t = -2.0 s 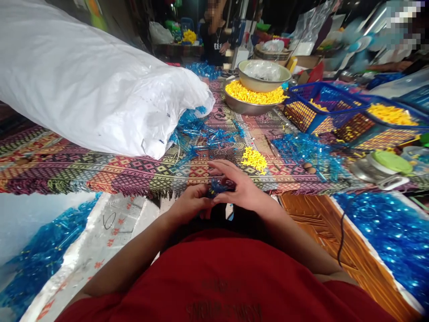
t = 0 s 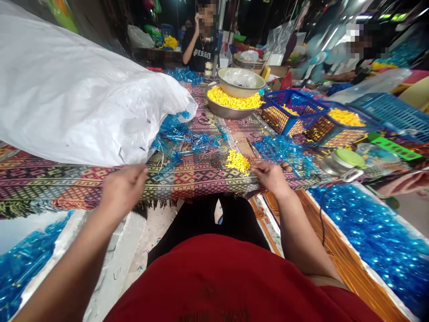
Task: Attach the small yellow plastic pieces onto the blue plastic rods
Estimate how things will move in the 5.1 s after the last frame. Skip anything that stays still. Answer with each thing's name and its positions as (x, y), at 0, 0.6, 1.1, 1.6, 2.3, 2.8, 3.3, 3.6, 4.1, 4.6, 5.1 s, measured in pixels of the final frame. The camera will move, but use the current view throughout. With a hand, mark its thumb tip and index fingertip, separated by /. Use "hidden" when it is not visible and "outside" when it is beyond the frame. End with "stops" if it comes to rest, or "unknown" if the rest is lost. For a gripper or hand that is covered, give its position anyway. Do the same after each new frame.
blue plastic rod: (174, 161) (174, 160) (198, 188) (201, 195) (186, 186) (183, 179) stops
small yellow plastic piece: hidden hidden (208, 176) (201, 182) (188, 174) (185, 170) stops
left hand: (144, 172)/(144, 169) (177, 166)/(177, 163) (206, 187)/(204, 181) (209, 192)/(208, 186) (190, 175)/(190, 181) (185, 171)/(186, 175) stops
right hand: (253, 169)/(251, 171) (246, 173)/(244, 175) (213, 176)/(211, 178) (206, 182)/(203, 186) (224, 167)/(221, 166) (222, 169)/(221, 172) (218, 168)/(218, 170) (218, 168)/(218, 169) (216, 169)/(215, 170) (215, 167)/(215, 169) (211, 169)/(214, 170)

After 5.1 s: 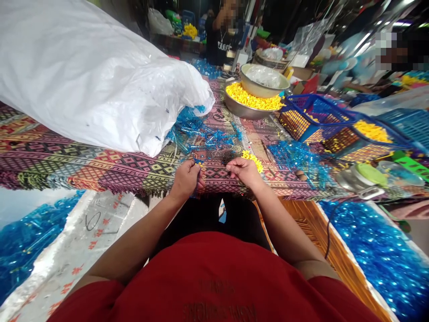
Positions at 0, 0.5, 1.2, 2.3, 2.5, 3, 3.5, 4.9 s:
blue plastic rod: (197, 172) (197, 172) (211, 172) (216, 178) (216, 179) (217, 182) (218, 178) (210, 174)
small yellow plastic piece: (200, 165) (199, 165) (213, 175) (218, 183) (219, 183) (219, 182) (219, 182) hidden
left hand: (199, 165)/(200, 170) (200, 165)/(200, 171) (210, 175)/(212, 181) (216, 184)/(215, 191) (217, 184)/(215, 194) (218, 184)/(218, 190) (220, 183)/(217, 191) (212, 178)/(213, 182)
right hand: (225, 166)/(227, 168) (229, 170)/(225, 173) (222, 174)/(223, 180) (222, 179)/(222, 183) (223, 180)/(218, 180) (227, 178)/(223, 177) (227, 180)/(220, 179) (214, 181)/(211, 184)

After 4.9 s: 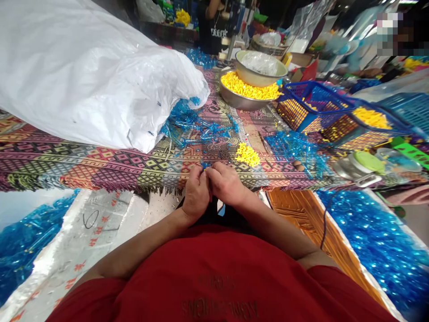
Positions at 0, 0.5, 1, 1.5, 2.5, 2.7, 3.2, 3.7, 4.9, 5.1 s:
blue plastic rod: (205, 168) (202, 179) (191, 180) (193, 182) (191, 179) (198, 178) (209, 180) (211, 182) (209, 182) (211, 179)
small yellow plastic piece: hidden (206, 167) (194, 163) (197, 165) (189, 165) (201, 165) (211, 167) hidden (214, 165) (218, 161)
blue plastic rod with flared end: hidden hidden hidden hidden (213, 157) (213, 173) (216, 177) (216, 179) (212, 176) (215, 173)
left hand: (207, 172)/(208, 176) (207, 166)/(206, 171) (196, 165)/(197, 170) (199, 167)/(199, 171) (195, 172)/(192, 165) (204, 172)/(201, 165) (214, 175)/(215, 166) (217, 177)/(221, 168) (215, 170)/(216, 160) (215, 170)/(214, 159)
right hand: (209, 175)/(207, 178) (219, 167)/(213, 164) (268, 146)/(273, 147) (278, 146)/(278, 143) (214, 166)/(214, 160) (215, 166)/(213, 161) (216, 169)/(217, 162) (217, 170)/(218, 169) (213, 172)/(214, 172) (216, 168)/(216, 167)

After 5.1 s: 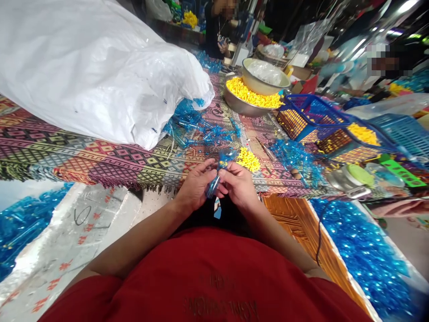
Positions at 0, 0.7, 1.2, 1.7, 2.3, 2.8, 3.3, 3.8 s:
blue plastic rod: (214, 182) (223, 173) (205, 169) (204, 171) (225, 175) (219, 182) (223, 180) (214, 177)
small yellow plastic piece: (223, 164) (231, 157) (204, 155) (207, 167) (212, 177) (216, 185) hidden hidden
blue plastic rod with flared end: (219, 175) (226, 168) (205, 165) (205, 167) (228, 175) (222, 180) (225, 180) (217, 176)
left hand: (220, 172)/(218, 162) (217, 177)/(219, 181) (216, 162)/(213, 159) (220, 176)/(216, 171) (225, 191)/(222, 190) (221, 195)/(222, 192) (220, 189)/(217, 186) (205, 182)/(202, 178)
right hand: (221, 171)/(221, 170) (221, 169)/(221, 171) (205, 186)/(206, 195) (210, 194)/(210, 191) (214, 185)/(215, 164) (223, 187)/(218, 172) (221, 184)/(218, 177) (221, 181)/(216, 166)

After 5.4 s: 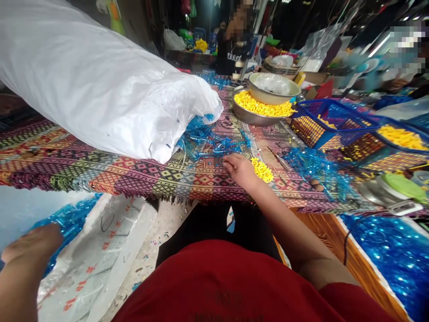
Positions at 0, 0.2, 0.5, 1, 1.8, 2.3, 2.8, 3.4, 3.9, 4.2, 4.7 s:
blue plastic rod: hidden hidden hidden (202, 179) (218, 189) (218, 195) (203, 185) (206, 185) (206, 185) (206, 185) (208, 189)
small yellow plastic piece: hidden hidden hidden hidden (227, 176) (217, 180) hidden hidden hidden hidden hidden
right hand: (224, 163)/(221, 160) (213, 157)/(206, 152) (217, 159)/(211, 153) (229, 171)/(226, 171) (232, 174)/(231, 177) (224, 183)/(220, 182) (245, 162)/(243, 163) (233, 169)/(234, 173) (231, 173)/(232, 176) (231, 173)/(230, 175) (228, 172)/(230, 174)

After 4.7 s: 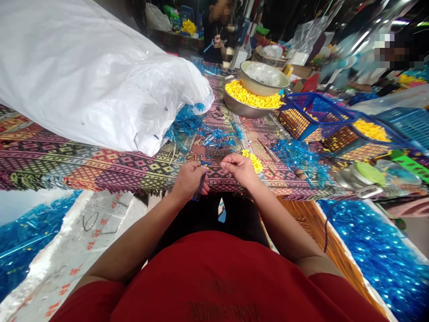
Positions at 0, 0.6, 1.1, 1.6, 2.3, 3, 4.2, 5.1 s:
blue plastic rod: (201, 182) (209, 169) (212, 171) (215, 171) (215, 170) (217, 177) (220, 174) (212, 181)
small yellow plastic piece: hidden (212, 173) (214, 174) (215, 176) (215, 174) (218, 172) stops
left hand: (209, 168)/(207, 174) (212, 174)/(212, 181) (213, 177)/(211, 186) (215, 178)/(213, 186) (214, 178)/(216, 183) (219, 178)/(221, 181) (221, 179)/(223, 181) (221, 175)/(219, 173)
right hand: (220, 164)/(223, 166) (215, 172)/(214, 171) (217, 172)/(216, 173) (223, 174)/(216, 172) (223, 172)/(216, 169) (226, 177)/(221, 177) (227, 176)/(221, 172) (224, 173)/(222, 174)

